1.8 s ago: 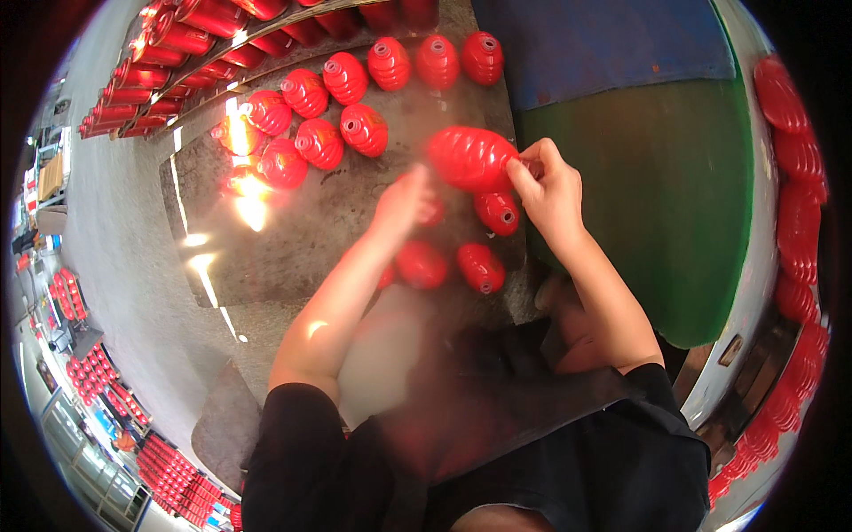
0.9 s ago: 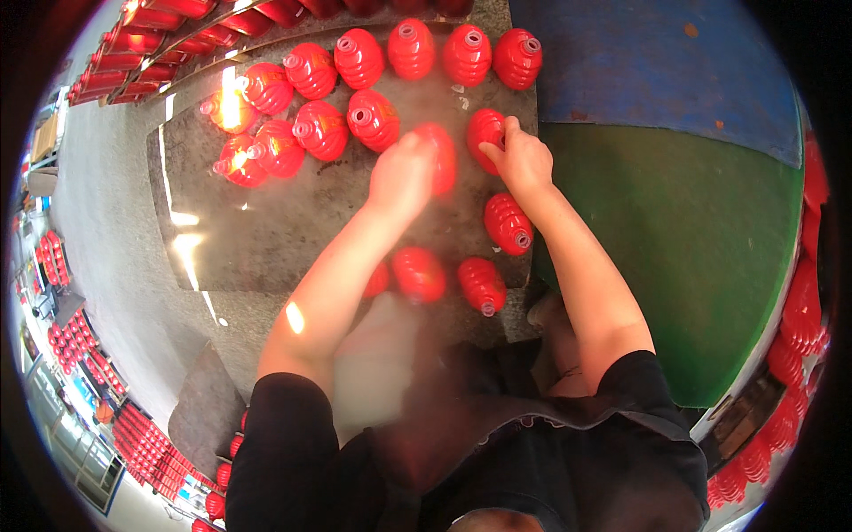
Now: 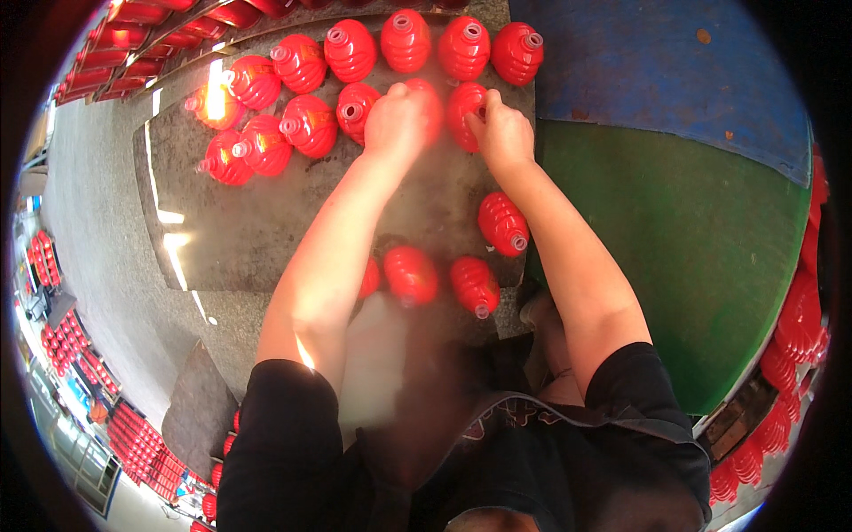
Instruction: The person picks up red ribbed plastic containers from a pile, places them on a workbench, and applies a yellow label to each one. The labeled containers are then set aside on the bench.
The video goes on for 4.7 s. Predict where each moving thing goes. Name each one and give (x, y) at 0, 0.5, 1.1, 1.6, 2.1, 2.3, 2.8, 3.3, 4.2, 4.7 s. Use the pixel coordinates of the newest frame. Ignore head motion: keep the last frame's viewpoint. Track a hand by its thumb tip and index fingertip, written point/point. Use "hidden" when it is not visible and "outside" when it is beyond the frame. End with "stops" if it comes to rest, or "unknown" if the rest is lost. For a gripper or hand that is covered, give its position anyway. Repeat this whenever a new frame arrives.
red ribbed bottle: (503, 223) (499, 219) (519, 180) (523, 121) stops
red ribbed bottle: (475, 286) (475, 286) (475, 286) (475, 286) (475, 286) (475, 286) (476, 276) (469, 234) (465, 234) (423, 236)
red ribbed bottle: (410, 275) (410, 275) (410, 275) (410, 275) (410, 275) (410, 275) (410, 267) (282, 223) (243, 217) (243, 217)
red ribbed bottle: (369, 277) (369, 277) (369, 277) (369, 277) (369, 277) (369, 277) (369, 277) (369, 277) (347, 277) (314, 250)
left hand: (421, 121)/(424, 99) (360, 113)/(351, 99) (431, 125)/(435, 86) (478, 122)/(478, 107) (464, 139)/(463, 112) (408, 240)/(407, 224) (424, 289)/(423, 279) (271, 234)/(267, 233) (346, 281)/(339, 264) (307, 257)/(306, 254)
right hand: (467, 117)/(489, 109) (504, 243)/(515, 233) (534, 182)/(549, 183) (535, 118)/(546, 117) (528, 124)/(553, 112) (494, 250)/(503, 227) (486, 298)/(490, 286) (483, 254)/(490, 245) (481, 255)/(488, 245) (443, 246)/(443, 228)

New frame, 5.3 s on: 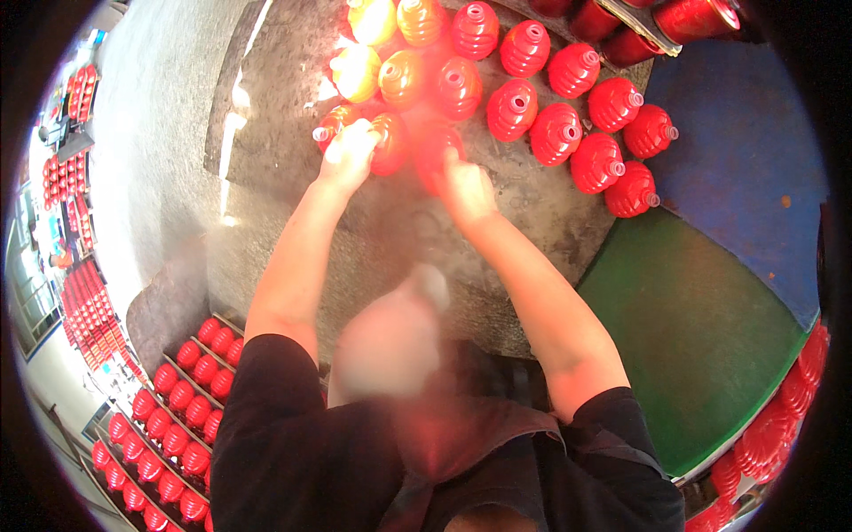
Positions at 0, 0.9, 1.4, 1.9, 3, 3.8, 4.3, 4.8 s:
left hand: (372, 151)/(376, 146) (376, 180)/(370, 145) (414, 294)/(421, 276) (406, 214)/(401, 183) (434, 141)/(433, 111) (573, 420)/(591, 404) (596, 491)/(625, 496) (591, 491)/(623, 494)
right hand: (436, 177)/(450, 162) (441, 195)/(447, 156) (552, 383)/(579, 361) (565, 437)/(585, 427) (493, 489)/(502, 484) (494, 485)/(503, 482) (520, 475)/(527, 466) (511, 481)/(517, 474)

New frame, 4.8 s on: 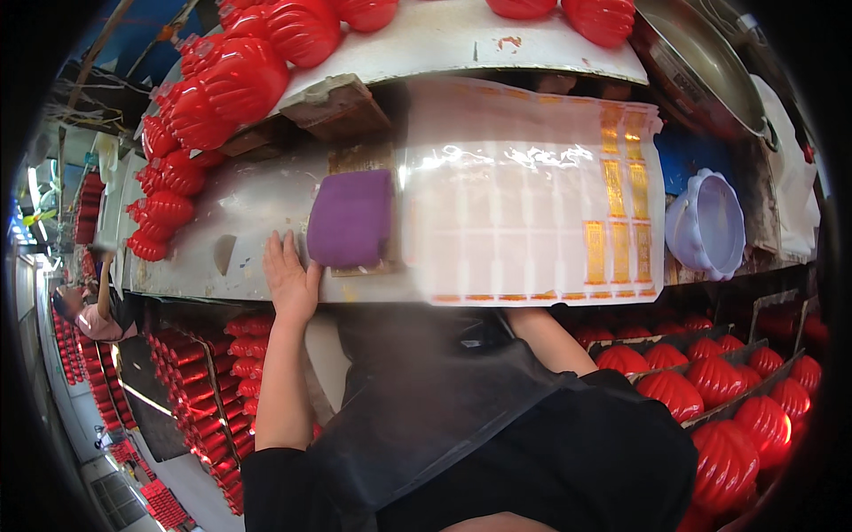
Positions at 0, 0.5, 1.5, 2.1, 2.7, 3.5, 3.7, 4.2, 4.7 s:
flat red ribbed bottle: (304, 29) (304, 29) (304, 29) (304, 29) (304, 29) (304, 29) (335, 45) (376, 108) (376, 178)
brown half-round scraper: (224, 253) (224, 253) (224, 253) (224, 253) (219, 262) (254, 68) (270, 52) (281, 122) (426, 184)
left hand: (317, 260)/(287, 232) (319, 290)/(284, 270) (392, 432)/(399, 431) (380, 430)/(387, 429) (358, 369)/(358, 372) (355, 347)/(351, 340) (352, 350)/(348, 339) (253, 206)/(191, 163) (322, 162)/(318, 125)
right hand: (476, 262)/(478, 248) (521, 253)/(529, 234) (299, 193)/(308, 182) (259, 231)/(242, 226) (229, 255)/(223, 248) (208, 44)/(230, 5) (226, 50)/(234, 19) (213, 95)/(254, 72) (411, 117)/(411, 95)

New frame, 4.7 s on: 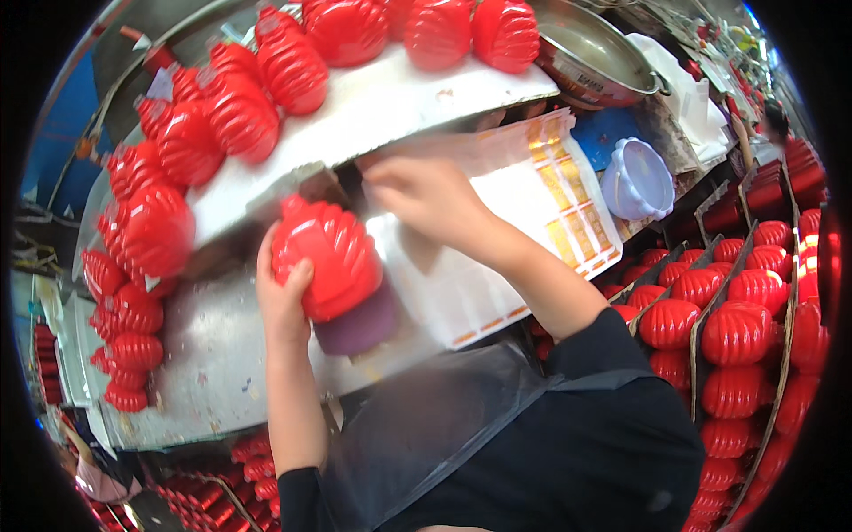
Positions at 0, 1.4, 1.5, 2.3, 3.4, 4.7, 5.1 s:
flat red ribbed bottle: (326, 259) (310, 261) (310, 260) (311, 273) hidden (316, 261) (327, 243)
brown half-round scraper: (421, 247) (549, 145) (548, 145) (558, 143) (556, 145) (569, 277) (560, 284)
left hand: (307, 258)/(281, 222) (284, 280)/(270, 249) (284, 281)/(270, 249) (285, 289)/(273, 251) unknown
right hand: (384, 190)/(375, 169) (565, 123)/(565, 118) (563, 123)/(560, 119) (564, 116)/(577, 133) (558, 119)/(572, 131) (572, 229)/(573, 222) (563, 293)/(558, 265)

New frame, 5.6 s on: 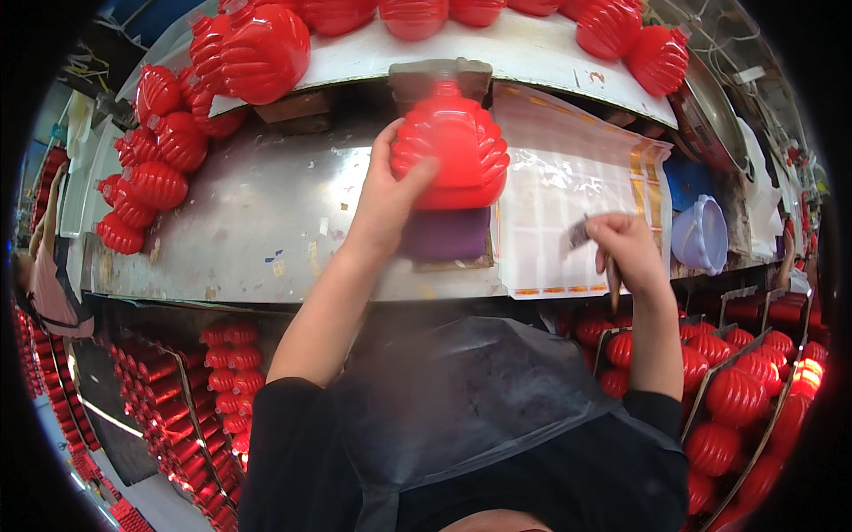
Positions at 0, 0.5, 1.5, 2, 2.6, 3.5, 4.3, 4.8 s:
brown half-round scraper: (614, 282) (589, 255) (511, 183) (522, 181) (517, 223) (515, 221) (519, 185) (509, 104)
yellow label with characters: (578, 234) (464, 134) (459, 150) stops
left hand: (435, 158)/(406, 122) (437, 124)/(415, 95) (465, 192)/(411, 122) (450, 173)/(410, 119) (450, 168)/(412, 117) (449, 164)/(408, 114) (460, 167)/(420, 97) (458, 174)/(442, 112)
right hand: (587, 226)/(580, 233) (492, 182)/(470, 161) (475, 138)/(454, 108) (480, 132)/(461, 94) (474, 173)/(486, 110) (474, 165)/(484, 109) (473, 140)/(455, 102) (497, 72)/(486, 71)

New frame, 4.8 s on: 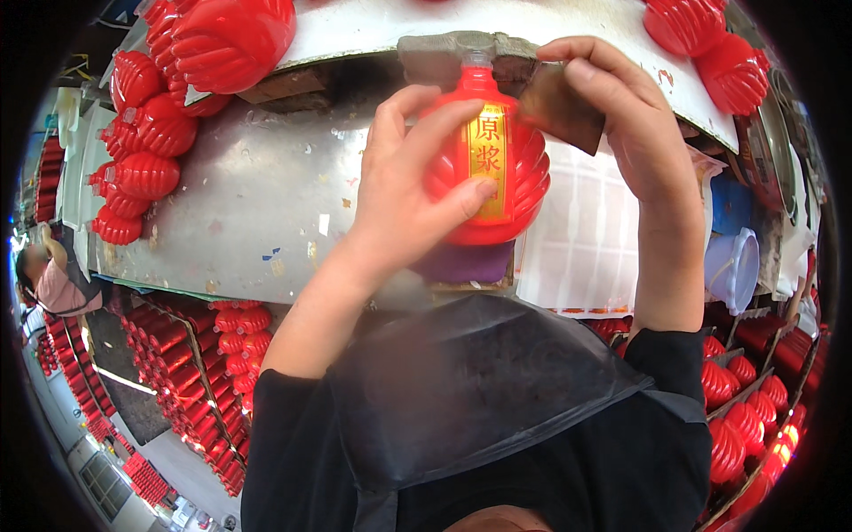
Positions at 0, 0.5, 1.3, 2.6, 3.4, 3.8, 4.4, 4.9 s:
brown half-round scraper: (562, 109) (485, 227) (555, 238) (528, 261) (549, 223) (554, 218) (520, 99) (482, 84)
left hand: (483, 188)/(469, 105) (446, 148)/(444, 97) (482, 183)/(422, 102) (476, 192)/(424, 110) (486, 176)/(428, 79) (485, 184)/(475, 96) (486, 183)/(443, 78) (490, 182)/(424, 73)
right hand: (552, 65)/(533, 54) (505, 253)/(487, 245) (554, 183)/(550, 152) (494, 197)/(537, 117) (506, 158)/(483, 102) (505, 162)/(489, 98) (528, 92)/(513, 57) (495, 72)/(475, 34)

